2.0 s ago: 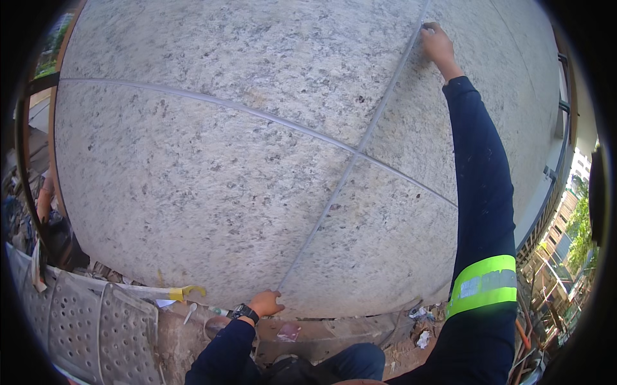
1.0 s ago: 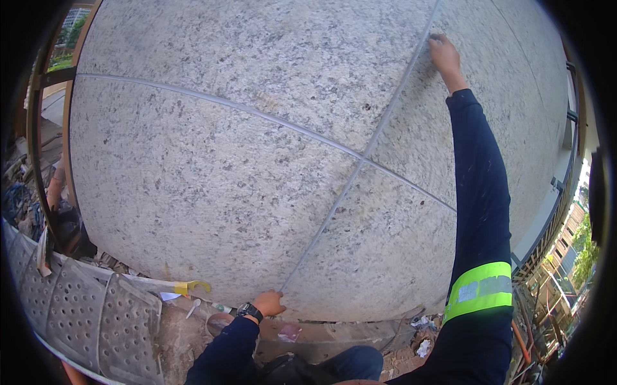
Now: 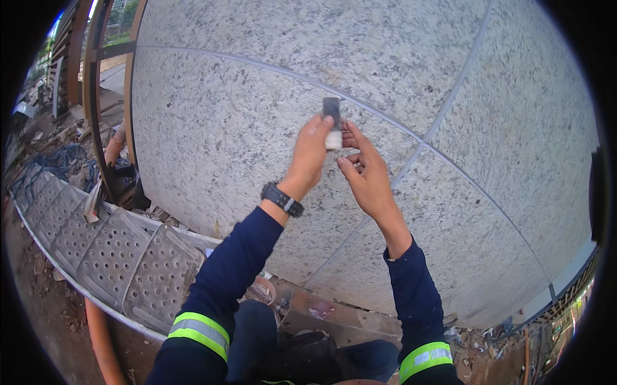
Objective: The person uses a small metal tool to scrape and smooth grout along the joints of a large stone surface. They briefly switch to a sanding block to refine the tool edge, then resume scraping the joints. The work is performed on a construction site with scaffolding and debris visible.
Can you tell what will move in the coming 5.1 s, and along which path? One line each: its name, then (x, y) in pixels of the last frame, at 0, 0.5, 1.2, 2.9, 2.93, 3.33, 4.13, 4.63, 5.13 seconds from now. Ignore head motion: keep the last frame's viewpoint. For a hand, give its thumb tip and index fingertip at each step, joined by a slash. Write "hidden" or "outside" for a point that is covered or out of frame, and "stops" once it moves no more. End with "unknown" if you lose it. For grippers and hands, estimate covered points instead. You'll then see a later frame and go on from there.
small metal scraper blade: (332, 121) (283, 59) (382, 139) (356, 88) (355, 87) (343, 72) (356, 92) (345, 69) (358, 85)
left hand: (330, 115)/(342, 119) (287, 55)/(278, 65) (382, 139)/(382, 144) (119, 298)/(108, 289) (119, 299)/(108, 289) (120, 301)/(112, 292) stops
right hand: (343, 160)/(346, 128) (347, 305)/(345, 288) (378, 158)/(384, 128) (353, 96)/(348, 79) (353, 96)/(348, 79) (345, 84)/(339, 67) (351, 99)/(350, 82) (344, 75)/(340, 61) (356, 91)/(349, 77)

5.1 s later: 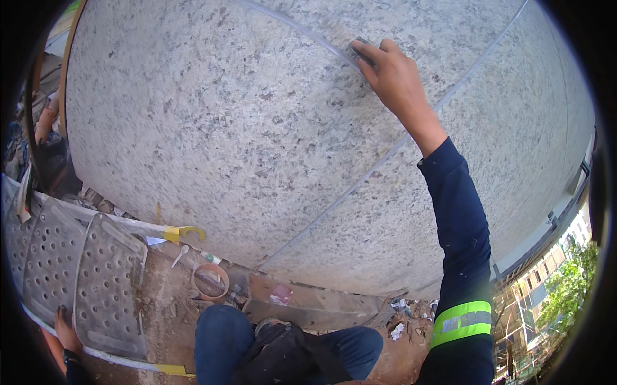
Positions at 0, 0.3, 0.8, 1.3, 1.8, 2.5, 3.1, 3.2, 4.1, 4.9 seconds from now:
small metal scraper blade: (363, 54) (360, 52) (361, 46) (359, 50) (349, 44) (344, 54) (345, 56) (345, 54) (349, 57) (350, 55)
right hand: (359, 59)/(355, 42) (355, 59)/(353, 42) (356, 50)/(353, 33) (355, 57)/(351, 38) (344, 49)/(343, 32) (343, 64)/(342, 47) (341, 63)/(340, 48) (341, 63)/(341, 46) (345, 67)/(344, 48) (347, 62)/(342, 48)

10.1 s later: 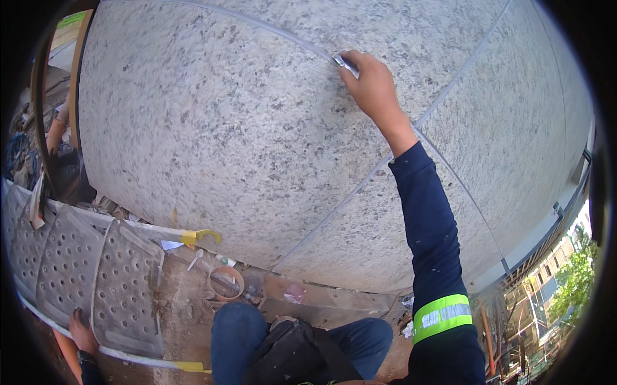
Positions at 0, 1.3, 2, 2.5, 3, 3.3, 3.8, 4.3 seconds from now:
small metal scraper blade: (346, 64) (356, 64) (357, 56) (342, 41) (414, 129) (420, 223) (413, 260) (404, 275)
left hand: (90, 322)/(77, 310) (88, 322)/(77, 311) (87, 323)/(76, 311) (88, 323)/(77, 311) (85, 318)/(77, 306) (73, 305)/(64, 295) (345, 246)/(343, 235) (402, 256)/(389, 261)
right hand: (341, 68)/(342, 54) (351, 68)/(350, 54) (353, 60)/(351, 48) (340, 48)/(337, 36) (407, 135)/(411, 119) (417, 226)/(422, 213) (412, 264)/(407, 259) (407, 273)/(399, 278)

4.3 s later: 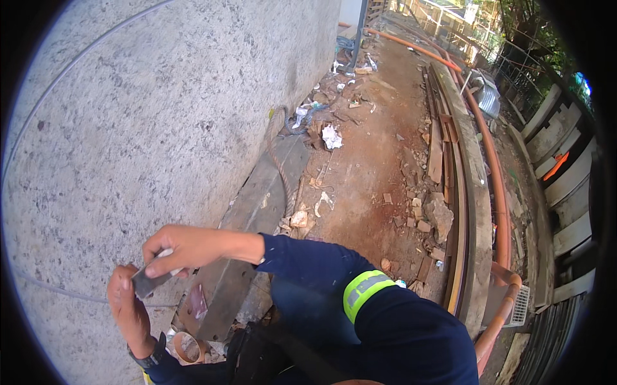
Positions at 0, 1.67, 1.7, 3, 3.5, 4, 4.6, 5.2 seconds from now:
small metal scraper blade: (153, 275) (247, 224) (266, 218) (319, 236) (168, 176) (127, 234) (140, 227) (129, 277)
maroon sandpaper block: hidden (312, 283) (312, 283) (314, 250) (146, 222) (127, 275) (134, 263) (126, 315)
worn maroon sandpaper with white patches: (198, 302) (198, 302) (198, 302) (187, 297) (164, 281) (197, 312) (191, 320) (191, 320)
left hand: (120, 279)/(133, 282) (163, 316)/(157, 306) (166, 316)/(160, 305) (188, 300)/(184, 301) (152, 291)/(152, 281) (191, 308)/(188, 305) (184, 294)/(157, 269) (130, 318)/(129, 309)
right hand: (148, 277)/(159, 278) (234, 213)/(234, 214) (258, 211)/(255, 207) (315, 244)/(317, 242) (162, 195)/(162, 184) (127, 250)/(130, 241) (137, 237)/(135, 234) (131, 281)/(123, 273)

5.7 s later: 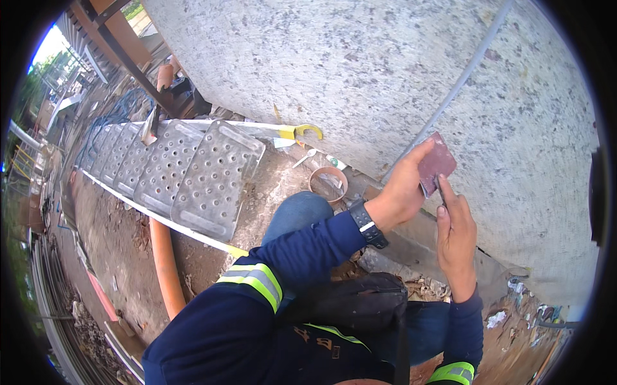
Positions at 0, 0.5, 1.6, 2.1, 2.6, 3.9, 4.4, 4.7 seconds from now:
small metal scraper blade: (442, 193) (439, 183) (427, 184) (437, 181) (437, 181) (421, 194) (418, 194) (481, 190)
maroon sandpaper block: (435, 165) (420, 177) (413, 170) (410, 170) (409, 173) (415, 174) (415, 168) (415, 158)
left hand: (424, 139)/(437, 142) (407, 146)/(432, 156) (399, 144)/(426, 153) (398, 140)/(428, 151) (398, 143)/(426, 153) (407, 144)/(433, 155) (405, 143)/(433, 154) (400, 134)/(423, 140)
right hand: (435, 210)/(436, 178) (429, 211)/(431, 183) (423, 215)/(425, 185) (416, 212)/(420, 180) (421, 208)/(425, 179) (427, 211)/(429, 183) (425, 217)/(424, 187) (483, 197)/(480, 176)

